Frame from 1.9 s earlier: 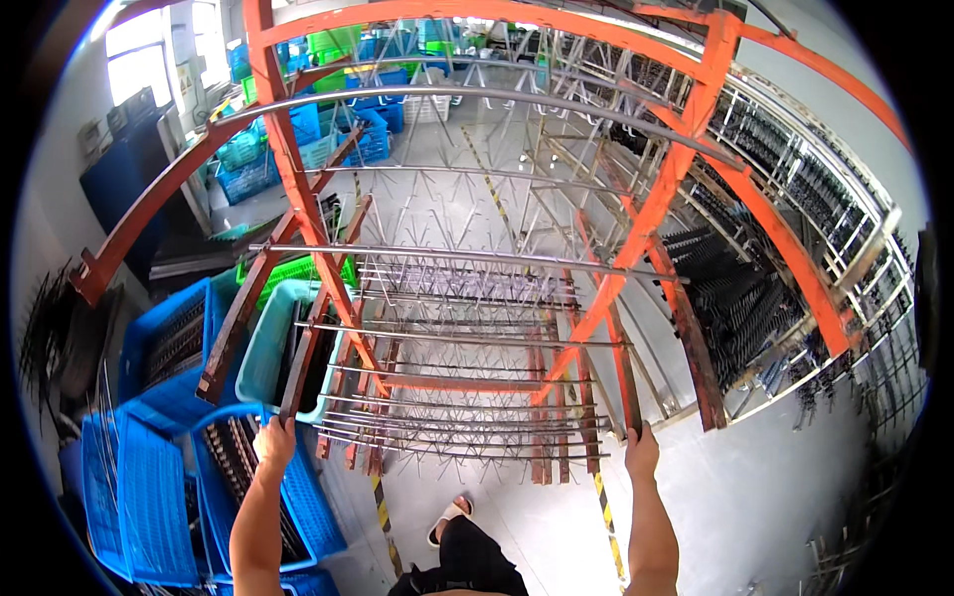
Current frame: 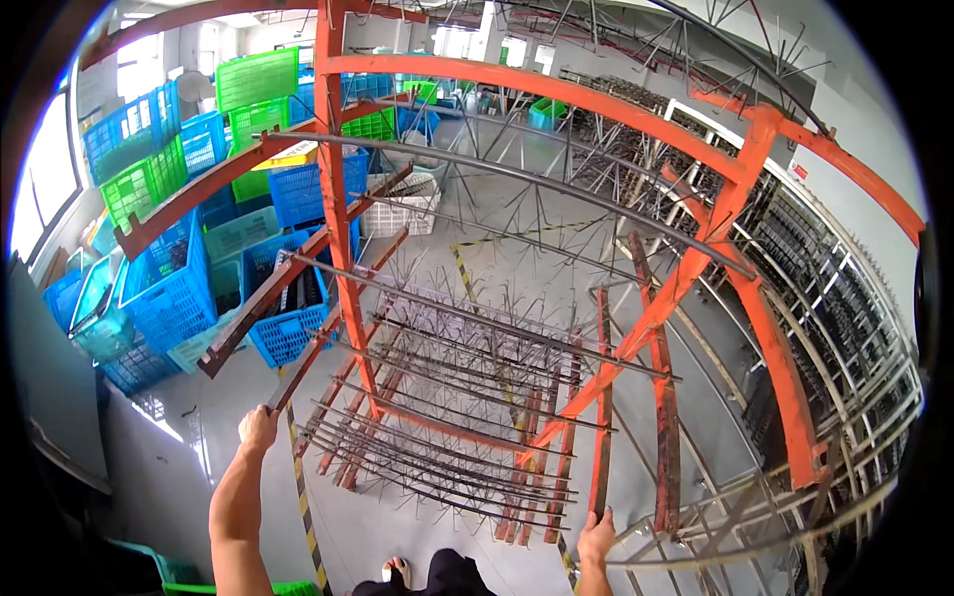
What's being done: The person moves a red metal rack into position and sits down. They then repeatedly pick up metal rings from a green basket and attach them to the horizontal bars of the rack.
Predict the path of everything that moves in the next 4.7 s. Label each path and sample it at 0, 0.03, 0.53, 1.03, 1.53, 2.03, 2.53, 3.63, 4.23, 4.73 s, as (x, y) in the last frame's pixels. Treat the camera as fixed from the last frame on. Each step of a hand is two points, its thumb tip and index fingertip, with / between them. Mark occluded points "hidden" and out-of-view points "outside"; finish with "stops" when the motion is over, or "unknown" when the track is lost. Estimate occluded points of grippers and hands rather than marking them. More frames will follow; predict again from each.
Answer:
red metal rack: (499, 276) (499, 277) (494, 219) (497, 179) (497, 152) (505, 143) (503, 139) (506, 126) stops
bundle of purple and black hooked rods: (480, 331) (480, 333) (484, 272) (485, 239) (485, 202) (500, 186) (496, 173) (500, 166) stops
left hand: (272, 420)/(265, 423) (277, 408)/(269, 411) (331, 287)/(321, 290) (385, 225)/(376, 230) (423, 194)/(415, 199) (440, 166)/(434, 170) (440, 153)/(435, 155) (449, 142)/(445, 143) (457, 140)/(453, 141) (467, 133)/(463, 136)
right hand: (590, 523)/(601, 520) (590, 511)/(601, 508) (575, 378)/(586, 374) (559, 292)/(569, 291) (564, 238)/(569, 240) (557, 212)/(563, 212) (539, 185)/(545, 186) (543, 169)/(548, 171) (549, 167)/(553, 169) (550, 158)/(554, 160)

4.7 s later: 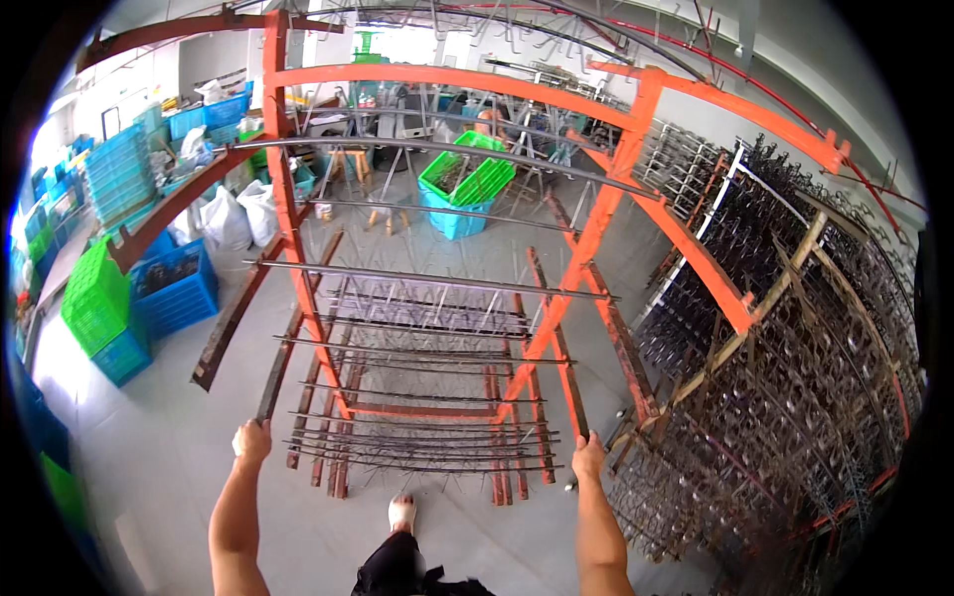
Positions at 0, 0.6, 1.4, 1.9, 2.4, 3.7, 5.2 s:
red metal rack: (440, 253) (419, 216) (387, 210) (445, 218) (451, 279) stops
bundle of purple and black hooked rods: (428, 308) (408, 270) (376, 251) (395, 258) (414, 265) stops
left hand: (266, 420)/(258, 433) (281, 353)/(277, 369) (325, 325)/(321, 343) (409, 317)/(411, 339) (226, 373)/(229, 375) (393, 202)/(389, 207) (474, 229)/(479, 238)
right hand: (581, 437)/(592, 431) (561, 337)/(571, 332) (539, 297)/(552, 292) (435, 457)/(441, 458) (345, 374)/(348, 374) (348, 207)/(358, 208) (327, 274)/(341, 283)

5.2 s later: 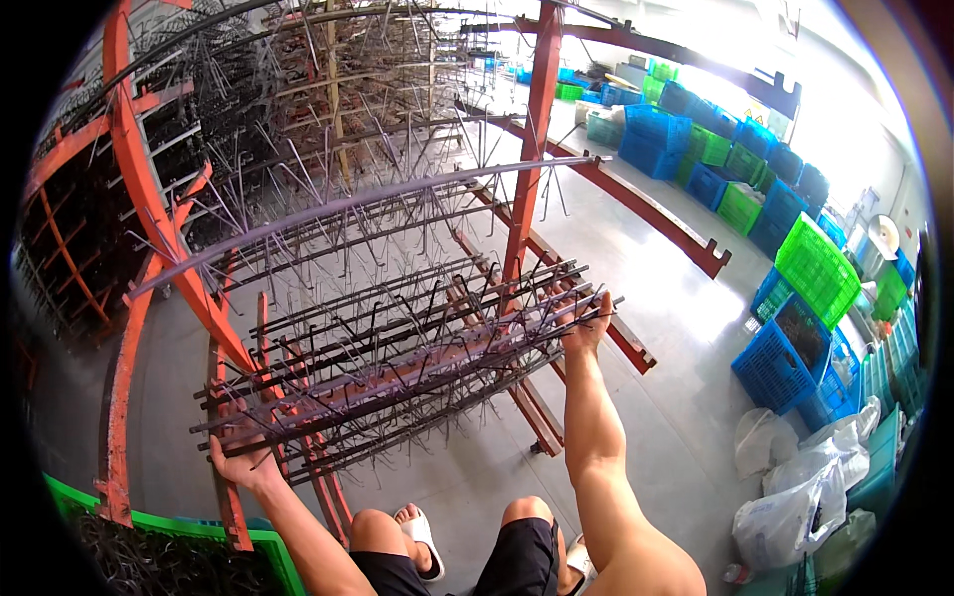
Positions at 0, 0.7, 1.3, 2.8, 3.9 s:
bundle of purple and black hooked rods: (410, 380) (415, 400) (509, 505) (630, 539) (625, 500)
left hand: (209, 436)/(219, 406) (202, 458)/(210, 445) (211, 500)/(230, 465) (610, 461)/(599, 461) (287, 470)/(296, 473)
right hand: (608, 292)/(574, 282) (626, 299)/(588, 296) (768, 442)/(728, 407) outside (534, 368)/(535, 370)

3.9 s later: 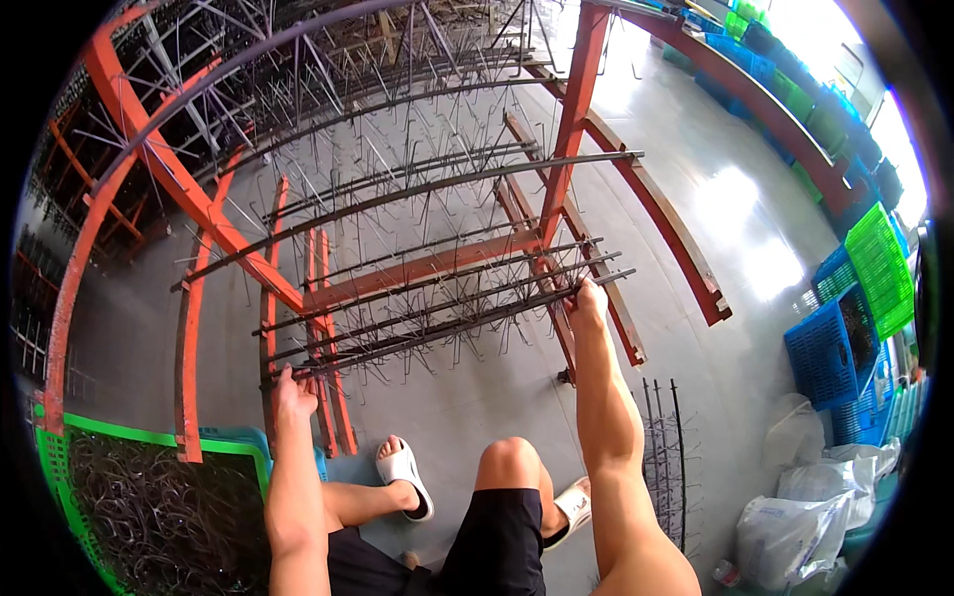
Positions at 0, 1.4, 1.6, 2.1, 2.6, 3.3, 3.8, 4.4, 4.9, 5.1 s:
bundle of black hooked rods: (455, 320) (446, 371) (437, 374) (500, 395) (451, 384) (447, 352) stops
single black hooked rod: hidden hidden hidden hidden (434, 292) (434, 292) (456, 359) (466, 383) (490, 404) (517, 367)
left hand: (285, 363)/(294, 366) (287, 380)/(289, 374) (280, 384)/(280, 378) (349, 379)/(354, 371) (318, 393)/(324, 385) (285, 387)/(296, 388) (269, 348)/(275, 355) (310, 408)/(318, 410) (333, 440)/(342, 442) (349, 416)/(366, 415)
right hand: (578, 273)/(579, 276) (621, 315)/(619, 313) (636, 310)/(633, 307) (705, 376)/(699, 365) (579, 348)/(570, 343) (590, 283)/(575, 289) (611, 326)/(603, 327) (631, 343)/(626, 349) (653, 354)/(652, 356) (679, 331)/(683, 323)

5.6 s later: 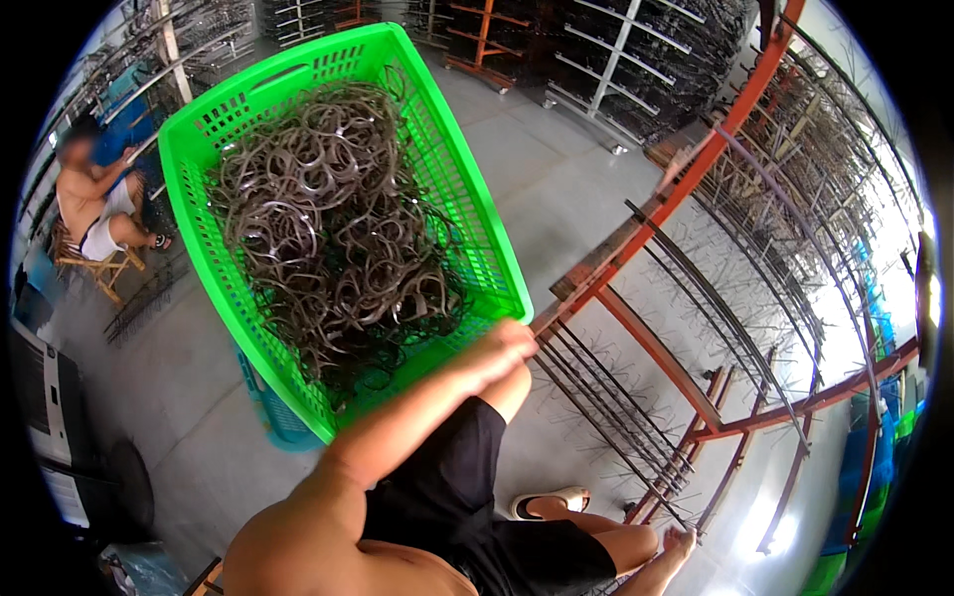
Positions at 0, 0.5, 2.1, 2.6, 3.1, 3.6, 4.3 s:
handful of ring-shaped frames: hidden (314, 137) (458, 330) (498, 368) (573, 476) (587, 490) (585, 493)
brown double-ring frame: hidden hidden hidden hidden (707, 542) (691, 517) (690, 514)
left hand: (526, 339)/(522, 332) (342, 110)/(302, 90) (428, 345)/(439, 356) (462, 337)/(465, 332) (552, 473)/(563, 467) (580, 472)/(580, 472) (576, 474)/(575, 474)
right hand: (694, 527)/(687, 527) (414, 403)/(434, 373) (474, 357)/(461, 352) (516, 382)/(504, 369) (708, 557)/(707, 551) (701, 532)/(698, 527) (698, 528)/(695, 522)

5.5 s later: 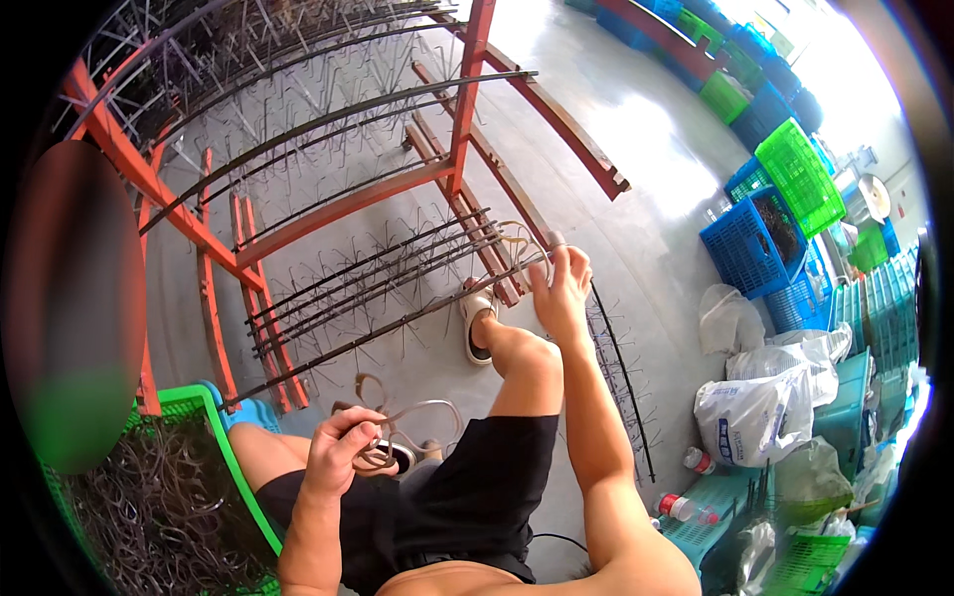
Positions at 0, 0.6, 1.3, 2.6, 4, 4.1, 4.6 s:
handful of ring-shaped frames: (391, 425) (393, 431) (382, 423) (397, 433) (351, 450) (350, 443) (327, 465)
brown double-ring frame: hidden (496, 266) (476, 273) (488, 267) (481, 276) stops
brown double-ring frame: hidden hidden hidden (420, 416) (441, 362) (456, 290) (439, 289)
left hand: (370, 425)/(379, 418) (372, 426)/(375, 410) (350, 423)/(360, 416) (343, 428)/(356, 421) (339, 421)/(348, 405) (339, 430)/(337, 404) (307, 462)/(308, 445)
right hand: (532, 274)/(549, 255) (521, 268)/(515, 263) (501, 268)/(487, 266) (504, 286)/(512, 270) (452, 364)/(446, 369) (472, 311)/(463, 306) (459, 284)/(450, 288)

